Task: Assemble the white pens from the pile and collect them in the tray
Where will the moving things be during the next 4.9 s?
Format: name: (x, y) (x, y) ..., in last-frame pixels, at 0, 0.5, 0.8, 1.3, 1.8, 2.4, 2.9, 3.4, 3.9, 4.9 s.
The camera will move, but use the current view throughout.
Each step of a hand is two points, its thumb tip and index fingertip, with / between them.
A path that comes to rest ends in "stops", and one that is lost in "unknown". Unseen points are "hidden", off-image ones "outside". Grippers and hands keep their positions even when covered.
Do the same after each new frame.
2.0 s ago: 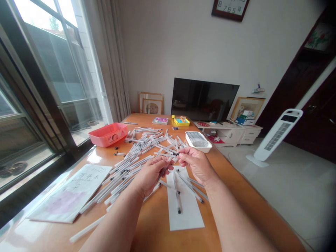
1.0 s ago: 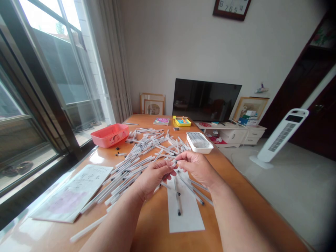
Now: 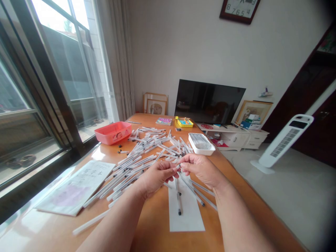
white pen: (176, 167) (176, 166) (176, 167) (174, 166) (176, 166) (175, 166) (174, 169) (175, 170) (177, 171) (164, 163)
left hand: (179, 169)/(180, 174) (181, 170)/(180, 175) (181, 170)/(179, 175) (180, 168)/(178, 174) (181, 169)/(180, 173) (181, 169)/(179, 171) (179, 168)/(179, 175) (179, 165)/(178, 173) (182, 173)/(177, 178) (170, 159)/(168, 161)
right hand: (182, 165)/(181, 165) (179, 161)/(186, 169) (179, 159)/(183, 170) (179, 161)/(180, 165) (181, 155)/(184, 169) (178, 160)/(182, 166) (183, 156)/(186, 163) (183, 154)/(185, 160) (181, 155)/(184, 162) (188, 158)/(187, 159)

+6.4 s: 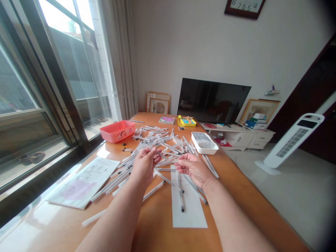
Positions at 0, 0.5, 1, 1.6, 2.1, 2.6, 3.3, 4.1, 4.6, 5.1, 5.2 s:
white pen: (164, 157) (165, 157) (167, 157) (169, 156) (169, 155) (170, 156) (173, 152) (177, 156) (184, 155) (209, 150) (209, 151)
left hand: (158, 148)/(154, 151) (158, 149)/(155, 151) (162, 150)/(157, 153) (165, 149)/(161, 152) (165, 149)/(162, 152) (167, 149)/(162, 153) (163, 150)/(160, 151) (177, 156)/(175, 165) (175, 157)/(170, 162) (166, 151)/(162, 153) (165, 150)/(161, 153)
right hand: (178, 161)/(180, 160) (174, 160)/(177, 161) (174, 159)/(176, 159) (176, 157)/(177, 160) (175, 157)/(177, 159) (178, 156)/(178, 159) (191, 149)/(188, 150) (181, 152)/(180, 154) (197, 149)/(196, 151) (213, 151)/(214, 149) (215, 152)/(215, 151)

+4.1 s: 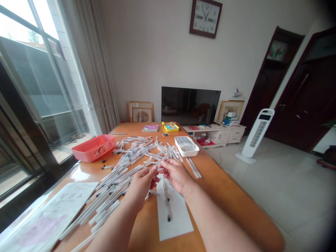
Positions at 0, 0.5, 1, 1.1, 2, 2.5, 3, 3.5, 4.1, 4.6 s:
white pen: (159, 165) (166, 163) (189, 154) (189, 154) (196, 167) (196, 167) hidden hidden hidden hidden
left hand: (158, 166)/(158, 175) (156, 168)/(153, 173) (147, 162)/(144, 165) (145, 162)/(143, 165) (143, 161)/(141, 165) (142, 161)/(139, 164) (135, 160)/(133, 163) (133, 161)/(131, 163) (134, 161)/(133, 163) (136, 160)/(135, 164)
right hand: (162, 162)/(162, 163) (176, 156)/(177, 157) (193, 154)/(193, 153) (194, 155)/(194, 154) (203, 170)/(202, 172) (204, 170)/(201, 171) (186, 167)/(183, 168) (177, 169)/(176, 171) (171, 161)/(170, 161) (163, 158)/(167, 154)

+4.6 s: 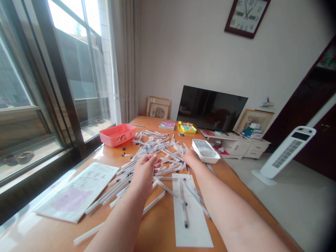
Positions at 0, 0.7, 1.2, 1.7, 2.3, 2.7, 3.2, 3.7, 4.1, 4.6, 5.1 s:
white pen barrel: hidden (173, 159) (164, 159) (159, 156) (159, 159) (160, 159) (160, 158) (160, 159) (161, 159) (172, 172) (177, 172)
thin ink refill: hidden hidden hidden hidden hidden hidden hidden hidden (184, 157) (190, 144) (189, 146)
left hand: (160, 154)/(157, 158) (163, 157)/(160, 160) (170, 161)/(168, 161) (164, 156)/(162, 159) (165, 157)/(162, 160) (165, 158)/(164, 161) (164, 158)/(162, 161) (164, 158)/(163, 161) (167, 159)/(165, 163) (180, 170)/(176, 174) (183, 173)/(179, 176)
right hand: (180, 157)/(184, 154) (175, 158)/(176, 161) (167, 167)/(169, 171) (194, 163)/(193, 163) (184, 167)/(186, 164) (184, 166)/(187, 164) (179, 162)/(181, 159) unknown

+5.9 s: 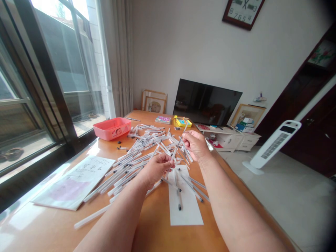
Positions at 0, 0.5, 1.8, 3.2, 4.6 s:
white pen barrel: (171, 160) (169, 156) (161, 151) (180, 163) (183, 163)
thin ink refill: (182, 138) (177, 146) hidden hidden hidden
left hand: (177, 162)/(174, 164) (174, 159)/(171, 161) (166, 154)/(164, 155) (184, 167)/(182, 169) (185, 170)/(185, 171)
right hand: (183, 135)/(185, 136) (180, 146)/(180, 147) (177, 159)/(174, 158) (193, 157)/(191, 156) (192, 158)/(189, 158)

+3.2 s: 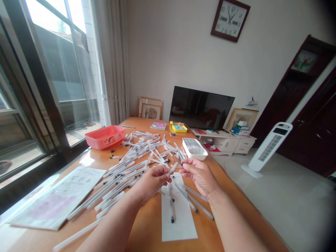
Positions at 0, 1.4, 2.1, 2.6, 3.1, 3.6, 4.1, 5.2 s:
white pen barrel: (171, 171) (175, 171) (176, 176) stops
left hand: (175, 175)/(173, 177) (176, 178)/(177, 180) (177, 183)/(175, 184) (177, 183)/(175, 184) (177, 182)/(175, 183) (176, 180)/(175, 185) (177, 176)/(176, 184) (177, 178)/(173, 184)
right hand: (184, 164)/(183, 163) (183, 166)/(181, 165) (183, 167)/(190, 180) (182, 167)/(189, 177) (183, 167)/(187, 176) stops

